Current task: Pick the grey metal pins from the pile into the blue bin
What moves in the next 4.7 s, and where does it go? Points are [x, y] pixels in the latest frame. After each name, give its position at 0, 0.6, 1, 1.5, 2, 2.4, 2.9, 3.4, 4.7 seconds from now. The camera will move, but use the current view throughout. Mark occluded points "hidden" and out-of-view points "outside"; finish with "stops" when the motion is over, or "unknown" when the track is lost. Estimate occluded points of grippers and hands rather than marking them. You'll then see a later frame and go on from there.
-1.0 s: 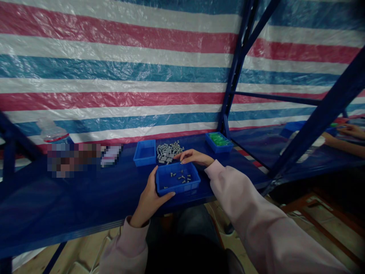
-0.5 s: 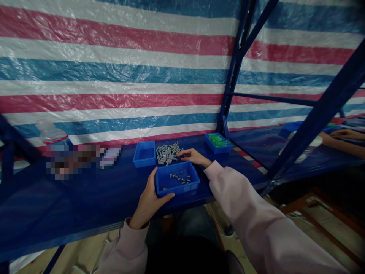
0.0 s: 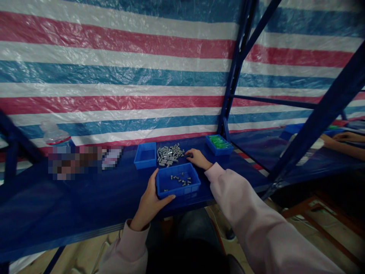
grey metal pin: [186, 155] [189, 154] [183, 155] [181, 165] hidden hidden hidden hidden hidden

